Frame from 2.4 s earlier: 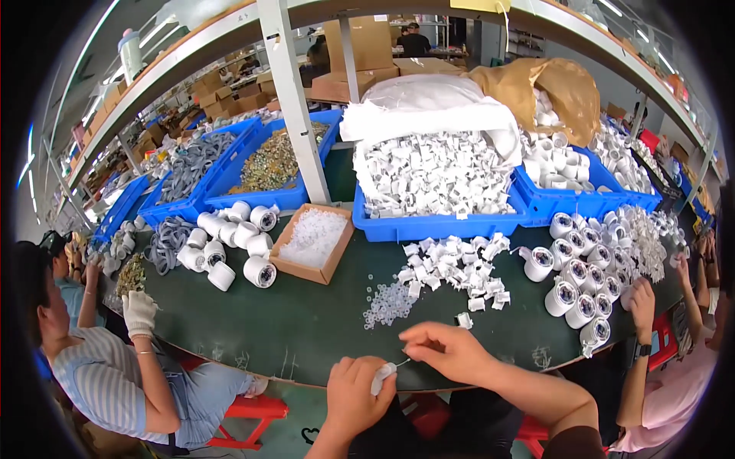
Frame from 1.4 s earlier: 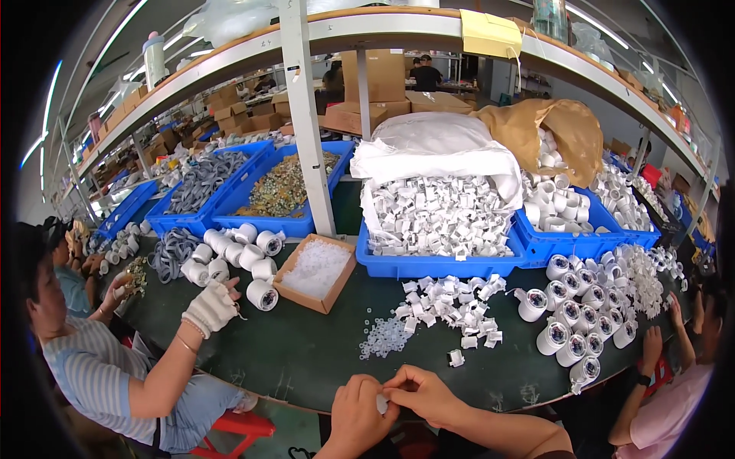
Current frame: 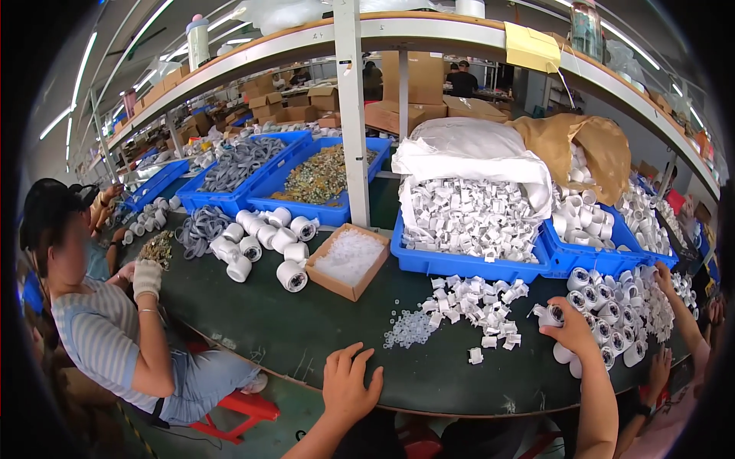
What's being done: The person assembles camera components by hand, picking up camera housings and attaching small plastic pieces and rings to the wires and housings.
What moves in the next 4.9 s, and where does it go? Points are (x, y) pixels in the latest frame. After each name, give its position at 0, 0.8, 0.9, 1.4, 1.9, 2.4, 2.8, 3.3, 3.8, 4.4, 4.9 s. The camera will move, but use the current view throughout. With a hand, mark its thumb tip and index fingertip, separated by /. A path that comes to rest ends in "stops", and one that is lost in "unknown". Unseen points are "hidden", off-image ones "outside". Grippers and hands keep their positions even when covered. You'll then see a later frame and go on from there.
white camera housing with wire: (551, 316) (407, 389) (408, 388) (408, 381) (408, 384) (411, 386) (412, 393) (414, 396) (403, 377) (405, 379) (401, 383)
small white plastic clip: (475, 356) (475, 356) (475, 356) (475, 356) (475, 356) (475, 356) (467, 349) (433, 384) (413, 379) stops
left hand: (378, 371)/(370, 351) (420, 394)/(406, 367) (420, 394)/(407, 367) (414, 389)/(413, 372) (407, 385)/(410, 377) (412, 386)/(412, 380) (413, 387)/(415, 385) (415, 387)/(422, 389) (399, 379)/(405, 366) (405, 387)/(407, 371) (405, 388)/(405, 374)
right hand: (545, 330)/(553, 301) (421, 408)/(423, 367) (419, 405)/(421, 370) (423, 382)/(420, 375) (420, 387)/(421, 383) (450, 377)/(451, 367) (464, 358)/(464, 341) (438, 393)/(429, 373) (411, 394)/(412, 368) (408, 396)/(413, 371) (404, 399)/(413, 375)

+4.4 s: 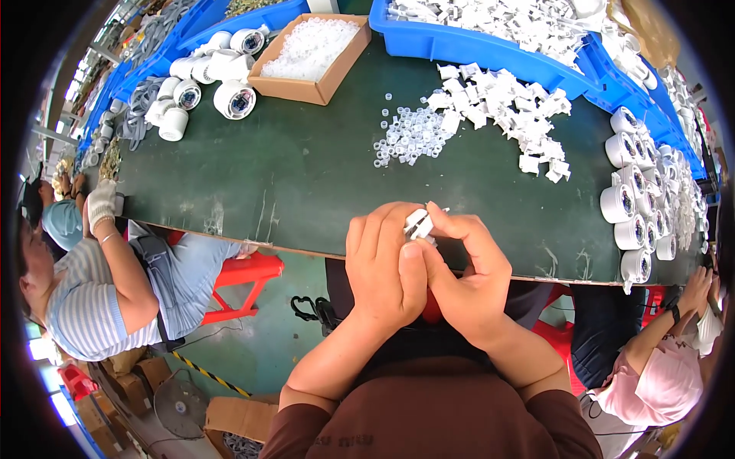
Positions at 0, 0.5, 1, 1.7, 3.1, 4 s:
white camera housing with wire: (416, 239) (414, 245) (396, 262) (406, 230) (415, 244) (195, 105)
white camera housing with wire: (617, 203) (617, 203) (617, 203) (617, 203) (617, 203) (590, 212)
small white plastic clip: (424, 226) (418, 228) (398, 221) (416, 213) hidden hidden
small translucent plastic ring: hidden hidden hidden (434, 153) (431, 222) hidden
left hand: (415, 240)/(416, 209) (415, 243)/(412, 214) (397, 235)/(398, 219) (412, 227)/(410, 206) (422, 238)/(420, 224) (406, 233)/(412, 208)
right hand: (420, 249)/(424, 210) (414, 254)/(425, 217) (423, 237)/(422, 228) (446, 151)/(446, 143) (441, 223)/(430, 214) (577, 220)/(605, 194)

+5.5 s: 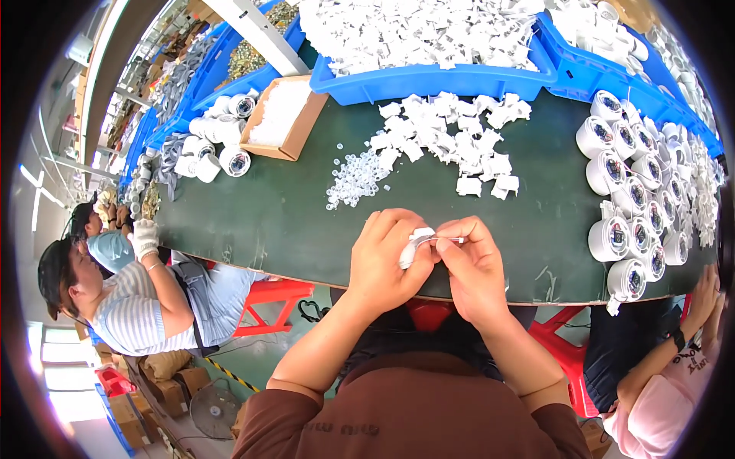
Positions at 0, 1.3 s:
white camera housing with wire: (415, 249) (340, 268)
left hand: (421, 246)/(423, 232) (366, 264)/(371, 259)
right hand: (442, 243)/(444, 236) (441, 239)/(434, 222)

